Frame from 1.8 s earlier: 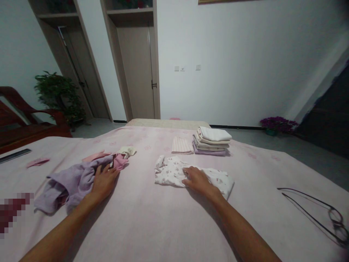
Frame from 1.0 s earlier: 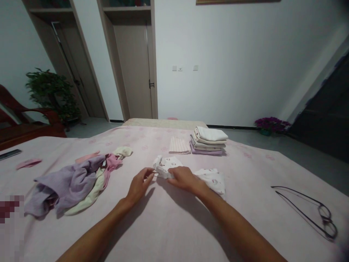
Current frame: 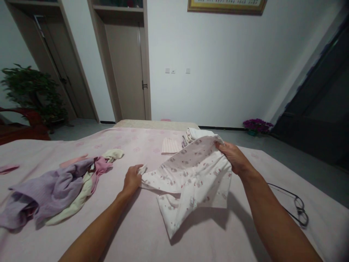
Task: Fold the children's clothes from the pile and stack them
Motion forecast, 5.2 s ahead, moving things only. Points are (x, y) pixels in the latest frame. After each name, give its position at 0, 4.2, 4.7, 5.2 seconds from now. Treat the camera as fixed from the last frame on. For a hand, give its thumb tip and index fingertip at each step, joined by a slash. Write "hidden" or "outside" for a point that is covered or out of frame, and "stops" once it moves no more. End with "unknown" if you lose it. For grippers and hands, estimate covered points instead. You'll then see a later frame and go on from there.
white patterned children's pants: (192, 178) (185, 185) (179, 183) (179, 183)
left hand: (141, 173)/(142, 165) (142, 158)/(142, 160) (132, 159)/(131, 155) (125, 185)/(121, 186)

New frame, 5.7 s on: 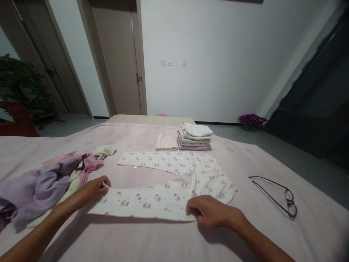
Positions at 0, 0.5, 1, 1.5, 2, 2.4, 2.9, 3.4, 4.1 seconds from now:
left hand: (107, 189)/(108, 187) (122, 159)/(118, 161) (122, 151)/(119, 152) (129, 188)/(130, 183) (113, 193)/(107, 197) (123, 196)/(127, 195) (142, 232)/(154, 204) (122, 197)/(120, 201) (111, 194)/(110, 196)
right hand: (202, 217)/(190, 216) (213, 162)/(214, 157) (212, 160)/(214, 155) (204, 182)/(205, 171) (211, 181)/(214, 172) (209, 182)/(208, 171) (209, 184)/(209, 173) (211, 182)/(208, 173) (159, 226)/(157, 229)

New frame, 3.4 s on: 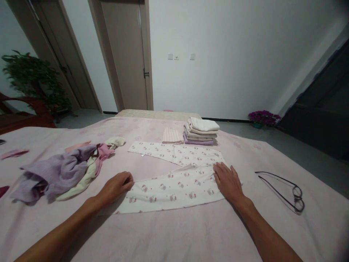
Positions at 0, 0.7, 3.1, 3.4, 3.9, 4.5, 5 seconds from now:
white patterned children's pants: (177, 178) (179, 176) (176, 175) (172, 181) (175, 188) (175, 188) (173, 166)
left hand: (133, 181)/(131, 185) (123, 179)/(122, 181) (136, 142)/(132, 143) (113, 167)/(111, 169) (108, 196)/(107, 203) (114, 188)/(110, 189) (116, 160)/(115, 156)
right hand: (216, 174)/(213, 166) (166, 207)/(164, 210) (219, 153)/(221, 153) (228, 164)/(230, 160) (238, 173)/(235, 168) (225, 171)/(228, 169) (224, 156)/(227, 152)

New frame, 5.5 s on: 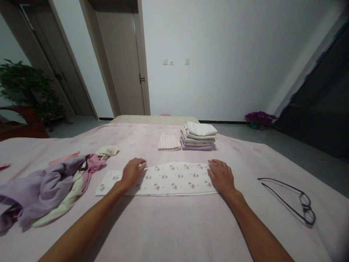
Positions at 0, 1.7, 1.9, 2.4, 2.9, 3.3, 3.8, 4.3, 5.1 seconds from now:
right hand: (212, 169)/(210, 162) (213, 172)/(209, 166) (212, 171)/(210, 165) (217, 171)/(219, 163) (220, 170)/(222, 163) (211, 186)/(210, 190) (209, 191)/(207, 195) (215, 192)/(211, 194) (224, 191)/(217, 189)

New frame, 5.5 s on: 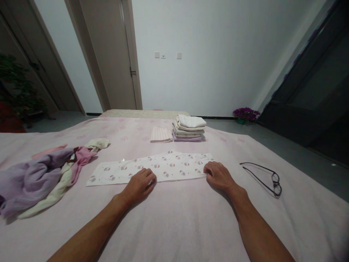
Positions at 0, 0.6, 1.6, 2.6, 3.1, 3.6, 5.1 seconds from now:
white patterned children's pants: (156, 167) (157, 168) (159, 169) (157, 168) (157, 168) (156, 167) (177, 164)
left hand: (154, 181)/(154, 184) (147, 172)/(148, 176) (100, 161)/(99, 162) (100, 162)/(100, 163) (102, 159)/(100, 161) (104, 165)/(96, 170) (147, 178)/(147, 170)
right hand: (212, 175)/(207, 174) (204, 172)/(201, 172) (204, 171)/(201, 171) (204, 171)/(201, 172) (204, 169)/(201, 170) (165, 172)/(163, 162) (176, 158)/(175, 154)

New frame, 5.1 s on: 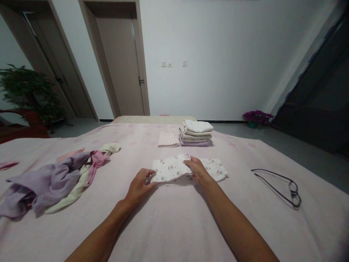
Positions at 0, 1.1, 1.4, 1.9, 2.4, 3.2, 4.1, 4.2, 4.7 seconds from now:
white patterned children's pants: (184, 169) (190, 171) (189, 171) (189, 171) (190, 171) (163, 171) stops
left hand: (155, 182)/(155, 174) (167, 183)/(170, 182) (167, 183)/(170, 183) (165, 186)/(169, 185) (167, 166)/(162, 164) (136, 168)/(134, 165) (156, 184)/(155, 184) stops
right hand: (183, 163)/(182, 159) (209, 166)/(207, 162) (209, 167)/(209, 161) (212, 166)/(212, 161) (215, 164)/(222, 162) (194, 167)/(193, 165) (185, 179)/(185, 182) (185, 180)/(185, 182) (185, 184)/(184, 185)

